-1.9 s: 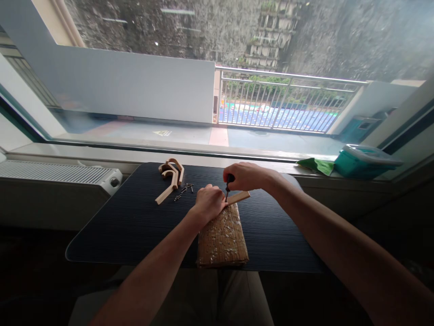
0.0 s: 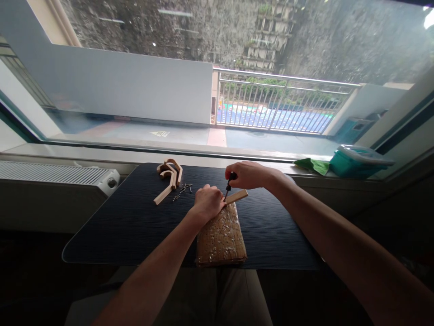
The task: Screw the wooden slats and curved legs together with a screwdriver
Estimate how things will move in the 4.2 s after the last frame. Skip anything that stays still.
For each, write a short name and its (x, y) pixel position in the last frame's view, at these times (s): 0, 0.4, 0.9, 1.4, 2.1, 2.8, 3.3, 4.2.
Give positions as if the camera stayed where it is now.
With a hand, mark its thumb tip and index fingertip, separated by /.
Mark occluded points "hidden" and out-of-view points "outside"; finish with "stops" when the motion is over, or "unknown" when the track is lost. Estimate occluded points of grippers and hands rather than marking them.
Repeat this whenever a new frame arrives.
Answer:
left hand: (226, 202)/(220, 205) (225, 201)/(220, 205) (225, 202)/(220, 204) (225, 201)/(220, 204) (210, 203)/(209, 184) (219, 212)/(225, 204) (232, 215)/(230, 200) (231, 215)/(230, 200)

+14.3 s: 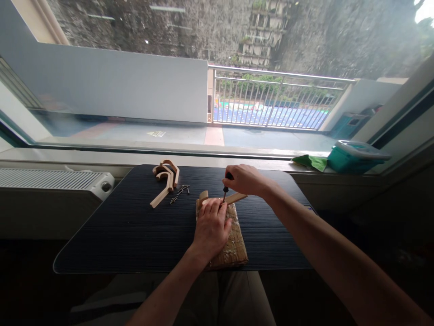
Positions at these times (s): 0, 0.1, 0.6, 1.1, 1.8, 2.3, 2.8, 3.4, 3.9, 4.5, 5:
black-handled screwdriver: (227, 187) (227, 187) (225, 187) (227, 186) (226, 187) (229, 189) (227, 198) stops
curved wooden leg piece: (224, 201) (225, 201) (224, 201) (224, 201) (223, 202) (225, 202) (220, 208) (223, 210) stops
taped cardboard box: (222, 233) (222, 233) (222, 233) (222, 233) (222, 233) (222, 233) (219, 245) stops
left hand: (230, 218)/(229, 204) (230, 218)/(229, 204) (230, 218)/(229, 203) (230, 218)/(230, 203) (229, 219)/(230, 205) (228, 219)/(230, 204) (227, 231)/(230, 212) stops
right hand: (225, 180)/(228, 181) (225, 180)/(230, 181) (221, 181)/(229, 183) (222, 179)/(229, 181) (223, 176)/(228, 180) (227, 179)/(231, 182) (226, 191)/(230, 197) (222, 191)/(228, 193) (224, 190)/(228, 191) (224, 191)/(231, 192) (225, 191)/(231, 195)

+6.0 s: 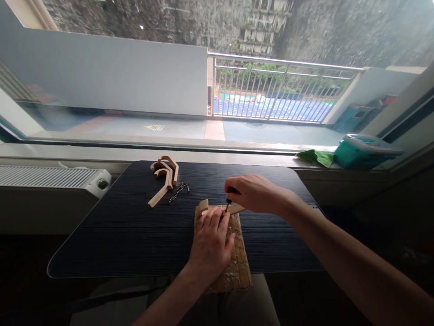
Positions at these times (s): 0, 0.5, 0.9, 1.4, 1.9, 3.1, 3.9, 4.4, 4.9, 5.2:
right hand: (229, 194)/(230, 195) (227, 191)/(231, 191) (227, 184)/(238, 189) (225, 189)/(232, 191) (228, 189)/(230, 192) (228, 193)/(228, 196) (230, 194)/(231, 196) (232, 197)/(235, 195) (230, 195)/(239, 197) (233, 196)/(233, 197)

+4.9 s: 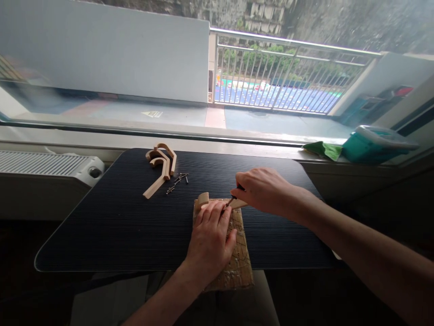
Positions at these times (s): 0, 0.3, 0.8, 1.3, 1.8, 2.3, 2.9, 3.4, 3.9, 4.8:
black-handled screwdriver: (235, 195) (233, 195) (235, 193) (264, 178) (262, 187) (253, 174) (233, 187) (236, 194) (231, 189) (228, 197)
right hand: (233, 189)/(242, 191) (236, 191)/(237, 191) (229, 190)/(237, 193) (265, 165)/(264, 171) (252, 182)/(255, 189) (247, 165)/(251, 170) (226, 182)/(231, 184) (230, 194)/(230, 194) (226, 185)/(229, 186) (226, 196)/(227, 192)

